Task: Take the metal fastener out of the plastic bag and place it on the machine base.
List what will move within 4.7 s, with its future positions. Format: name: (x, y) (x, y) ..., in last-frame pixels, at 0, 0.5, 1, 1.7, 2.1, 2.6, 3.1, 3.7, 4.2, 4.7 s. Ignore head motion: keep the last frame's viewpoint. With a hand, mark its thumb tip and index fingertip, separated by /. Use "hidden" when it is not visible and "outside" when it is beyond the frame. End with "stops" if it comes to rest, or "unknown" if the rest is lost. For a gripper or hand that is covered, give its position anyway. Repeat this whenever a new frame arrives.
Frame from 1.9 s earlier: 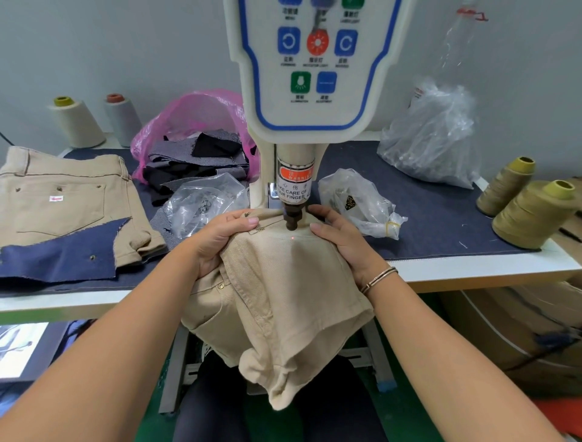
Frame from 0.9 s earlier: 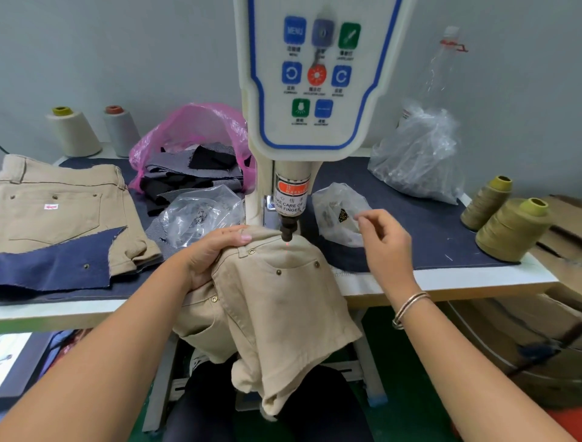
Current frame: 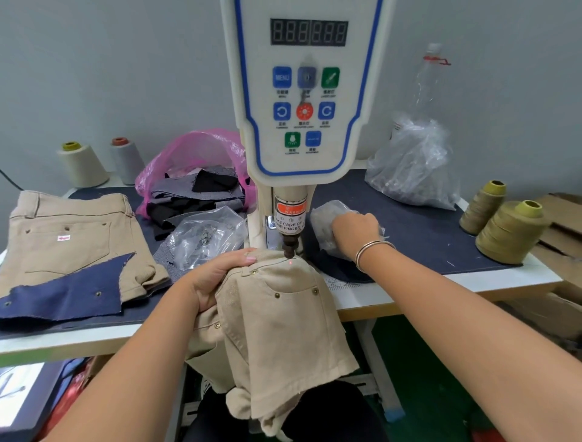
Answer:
khaki shorts: (275, 333) (274, 333) (274, 333) (270, 336) (242, 356) (238, 358) (241, 357) (242, 357) (236, 355) (241, 354)
small tied clear plastic bag: (329, 223) (330, 223) (335, 226) (344, 233) stops
left hand: (257, 262)/(273, 258) (259, 262)/(275, 258) (257, 264)/(276, 259) (262, 272)/(277, 257) (241, 279)/(242, 275) (237, 289)/(239, 279) (239, 287)/(244, 277) (249, 276)/(256, 281) (253, 277)/(261, 279) (255, 284)/(264, 281)
right hand: (339, 240)/(338, 234) (342, 237)/(346, 232) (345, 214)/(341, 219) (295, 257)/(298, 262) (288, 267)/(291, 269) (293, 259)/(283, 261) (287, 256)/(270, 263) (205, 241)/(203, 237) (203, 241)/(204, 239) (205, 236)/(200, 239)

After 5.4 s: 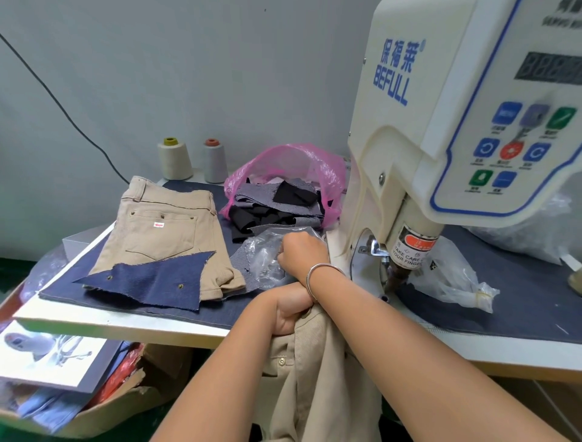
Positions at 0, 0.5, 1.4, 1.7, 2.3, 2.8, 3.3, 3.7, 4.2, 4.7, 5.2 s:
khaki shorts: (316, 378) (316, 379) (315, 378) (320, 378) (316, 379) (322, 381) (325, 382) (326, 379) (325, 383) (343, 396) (389, 390)
small metal fastener pin: hidden hidden hidden (303, 249) (320, 259) (324, 260) (356, 299) (387, 296) (385, 296) (393, 302) hidden
left hand: (337, 300)/(350, 306) (339, 303)/(353, 306) (334, 314)/(351, 308) (330, 291)/(344, 297) (322, 262)/(327, 265) (326, 266)/(336, 271) (326, 264)/(340, 272) (328, 265)/(339, 273) (330, 267)/(339, 272) (372, 287)/(366, 294) (339, 350)/(335, 350)
right hand: (287, 251)/(287, 253) (290, 249)/(292, 253) (286, 244)/(283, 249) (301, 251)/(299, 254) (323, 263)/(319, 261) (324, 262)/(322, 262) (352, 300)/(353, 307) (387, 295)/(391, 300) (385, 296)/(388, 297) (341, 369)/(354, 294) (445, 329)/(421, 314)

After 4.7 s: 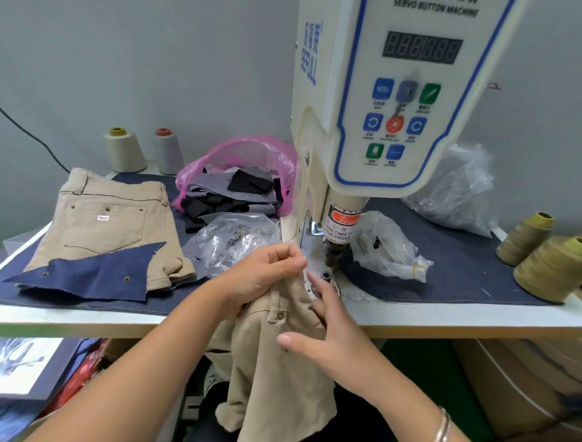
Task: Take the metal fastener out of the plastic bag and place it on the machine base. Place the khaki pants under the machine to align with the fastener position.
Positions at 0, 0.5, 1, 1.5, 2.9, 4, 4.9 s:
khaki shorts: (277, 365) (327, 358) (324, 333) (318, 340) (309, 336) (309, 337) (312, 347)
left hand: (308, 263)/(302, 270) (281, 325)/(281, 326) (309, 253)/(322, 256) (316, 263)/(317, 264) (294, 285)/(305, 270) (300, 279)/(312, 267) (300, 266)/(311, 277)
right hand: (275, 340)/(292, 271) (378, 298)/(357, 286) (370, 260)/(365, 236) (335, 269)/(343, 276) (347, 259)/(340, 258) (350, 259)/(341, 261) (354, 261)/(338, 270)

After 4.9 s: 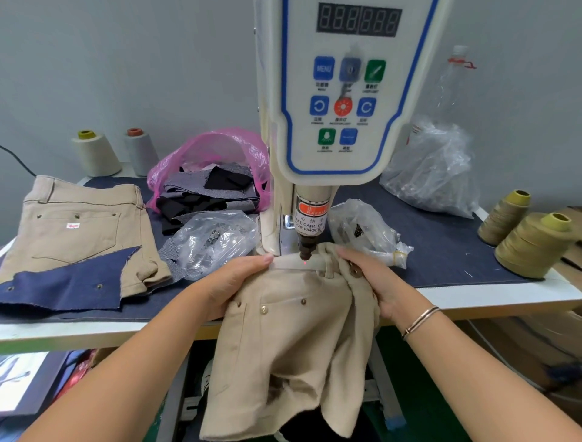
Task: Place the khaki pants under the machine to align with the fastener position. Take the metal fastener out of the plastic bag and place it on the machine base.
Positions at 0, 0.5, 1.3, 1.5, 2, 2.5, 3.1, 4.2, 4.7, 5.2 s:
khaki shorts: (293, 342) (254, 339) (253, 343) (253, 344) (256, 342) (254, 345) (253, 345) (243, 360) stops
small tied clear plastic bag: (366, 232) (355, 230) (344, 228) (346, 228) (363, 233) stops
small metal fastener cap: hidden hidden hidden hidden (329, 246) (308, 260) (308, 258) hidden hidden hidden
left hand: (276, 261)/(289, 271) (233, 248)/(230, 266) (234, 250)/(226, 267) (232, 251)/(227, 267) (232, 251)/(226, 268) (233, 251)/(226, 268) (235, 254)/(231, 269) (229, 275)/(218, 250) unknown
right hand: (331, 252)/(317, 262) (368, 223)/(367, 229) (354, 224)/(355, 226) (355, 224)/(359, 230) (328, 247)/(332, 249) (303, 263)/(305, 269) (307, 259)/(305, 264) (206, 233)/(201, 229) (204, 233)/(200, 227) (196, 252)/(191, 236)

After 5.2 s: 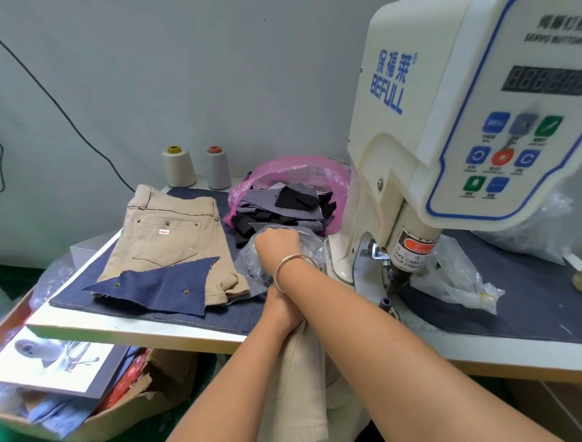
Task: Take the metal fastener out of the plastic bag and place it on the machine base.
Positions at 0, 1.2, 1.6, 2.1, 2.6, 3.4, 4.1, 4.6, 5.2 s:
khaki shorts: (307, 387) (314, 383) (314, 384) (313, 373) (315, 378) (315, 377) (312, 382) (306, 387) (305, 387)
small metal fastener pin: hidden (273, 243) (273, 237) (299, 249) (309, 262) (311, 267) (312, 287) (313, 302) hidden
left hand: (296, 287)/(300, 281) (307, 289)/(312, 292) (317, 292)/(316, 293) (294, 265)/(296, 258) (308, 270)/(314, 269) (308, 273)/(313, 271) (302, 287)/(306, 297) (294, 295)/(300, 301) (297, 295)/(303, 301)
right hand: (267, 268)/(263, 252) (282, 248)/(272, 242) (285, 241)/(270, 237) (302, 249)/(309, 245) (308, 260)/(316, 257) (314, 265)/(309, 270) (326, 285)/(315, 277) (329, 303)/(319, 296) (308, 293)/(303, 293)

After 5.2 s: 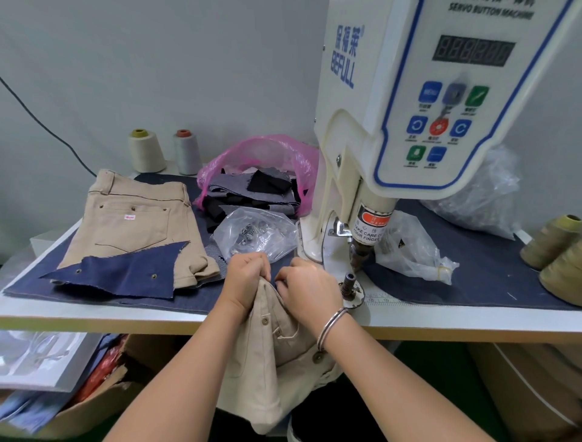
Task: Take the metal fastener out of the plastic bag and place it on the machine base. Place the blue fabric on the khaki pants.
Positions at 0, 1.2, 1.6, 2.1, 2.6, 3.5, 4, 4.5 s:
khaki shorts: (273, 360) (281, 357) (280, 358) (280, 357) (281, 358) (283, 336) (283, 342) (282, 344)
dark blue fabric scrap: hidden hidden hidden hidden hidden hidden (249, 195) (253, 157)
right hand: (277, 272)/(273, 273) (353, 273)/(352, 271) (349, 273)/(348, 271) (349, 272)/(345, 271) (341, 299)/(331, 300) (266, 197)/(262, 195) (264, 191)/(261, 200) (250, 143)/(252, 159)

